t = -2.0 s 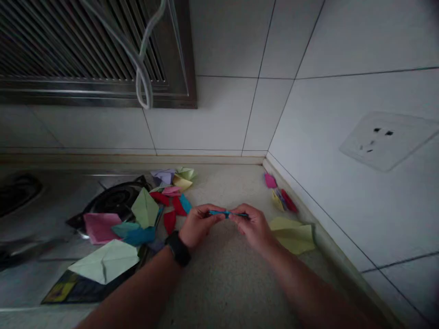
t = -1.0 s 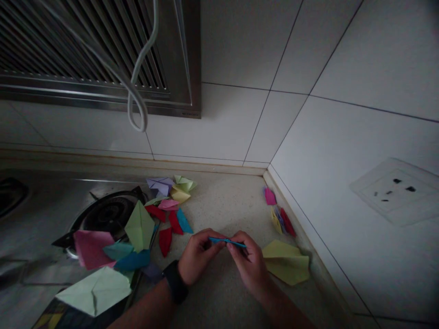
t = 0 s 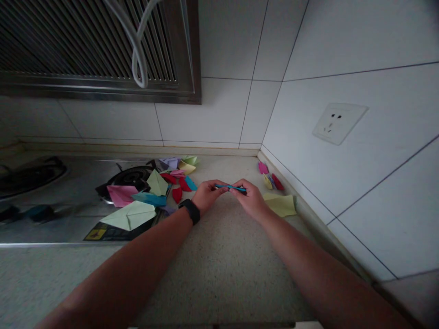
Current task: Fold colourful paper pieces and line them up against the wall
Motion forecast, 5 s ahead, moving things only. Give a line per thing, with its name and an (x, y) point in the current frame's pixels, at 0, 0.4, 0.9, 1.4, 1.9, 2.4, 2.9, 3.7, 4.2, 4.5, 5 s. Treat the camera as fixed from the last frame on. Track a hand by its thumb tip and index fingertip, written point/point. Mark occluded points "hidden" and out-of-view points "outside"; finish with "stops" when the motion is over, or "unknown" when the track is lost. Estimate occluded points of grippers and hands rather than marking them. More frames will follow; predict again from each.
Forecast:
blue folded paper piece: (230, 187) (230, 183) (230, 183) (232, 185) (234, 184) (232, 185) (231, 186) (224, 194) stops
left hand: (229, 188)/(229, 187) (229, 184)/(229, 184) (229, 184)/(229, 184) (229, 185)/(232, 184) (230, 184)/(234, 185) (230, 185)/(233, 185) (227, 185)/(230, 184) (223, 192)/(219, 194) (220, 188)/(219, 191) (221, 191)/(221, 192) (222, 191)/(220, 194)
right hand: (232, 189)/(232, 189) (232, 185)/(232, 186) (232, 184)/(232, 184) (234, 185)/(235, 188) (236, 185)/(236, 187) (234, 188)/(235, 189) (234, 186)/(234, 190) (227, 191)/(224, 192) (224, 189)/(223, 195) stops

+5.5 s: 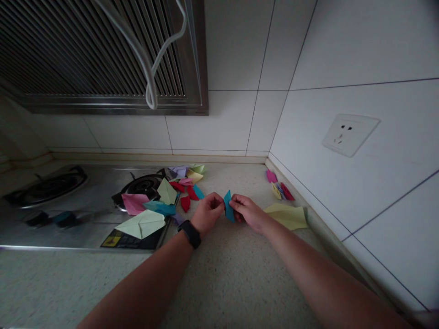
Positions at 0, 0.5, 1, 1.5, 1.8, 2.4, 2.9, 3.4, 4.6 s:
right hand: (229, 202)/(232, 208) (227, 202)/(228, 206) (228, 204)/(228, 200) (228, 208)/(228, 205) (229, 209)/(228, 204) (230, 209)/(228, 208) stops

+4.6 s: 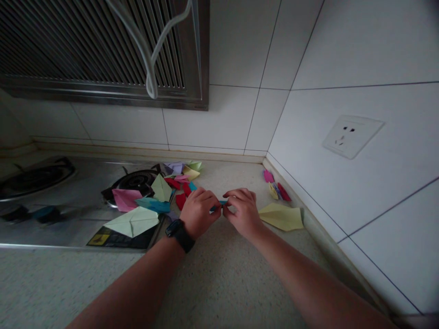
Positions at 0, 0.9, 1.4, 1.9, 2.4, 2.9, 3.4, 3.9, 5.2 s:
blue folded paper piece: (222, 203) (221, 203) (219, 207) (221, 204) (223, 197) (223, 205) (227, 205) (231, 207) (226, 208)
left hand: (218, 205)/(219, 208) (217, 206)/(218, 210) (217, 208)/(218, 212) (218, 208)/(220, 209) (215, 201)/(219, 198) (217, 205)/(222, 203) (223, 208)/(225, 207) stops
right hand: (225, 206)/(226, 208) (225, 205)/(224, 207) (225, 207)/(223, 212) (226, 206)/(225, 209) (231, 199)/(232, 202) (229, 206)/(227, 205) stops

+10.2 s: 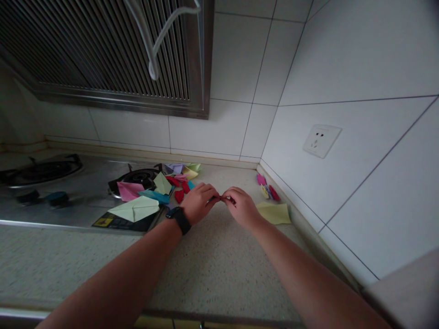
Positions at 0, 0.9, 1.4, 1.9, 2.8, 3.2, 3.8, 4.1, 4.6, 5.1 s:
blue folded paper piece: (222, 198) (220, 192) (219, 194) (219, 190) (218, 190) (218, 192) (232, 181) (262, 180) (260, 191) (261, 192)
left hand: (219, 200)/(219, 200) (211, 194)/(214, 193) (214, 195)/(216, 198) (209, 194)/(214, 188) (208, 190)/(210, 189) (207, 188)/(207, 189) (208, 190)/(208, 183) (212, 197)/(215, 196) (214, 202)/(216, 204) (215, 204)/(216, 206)
right hand: (224, 200)/(222, 201) (231, 195)/(229, 195) (230, 196)/(228, 196) (232, 193)/(230, 193) (232, 196)/(231, 195) (230, 199)/(226, 196) (245, 201)/(239, 189) (259, 202)/(263, 190) (252, 204)/(261, 203) (252, 203)/(261, 204)

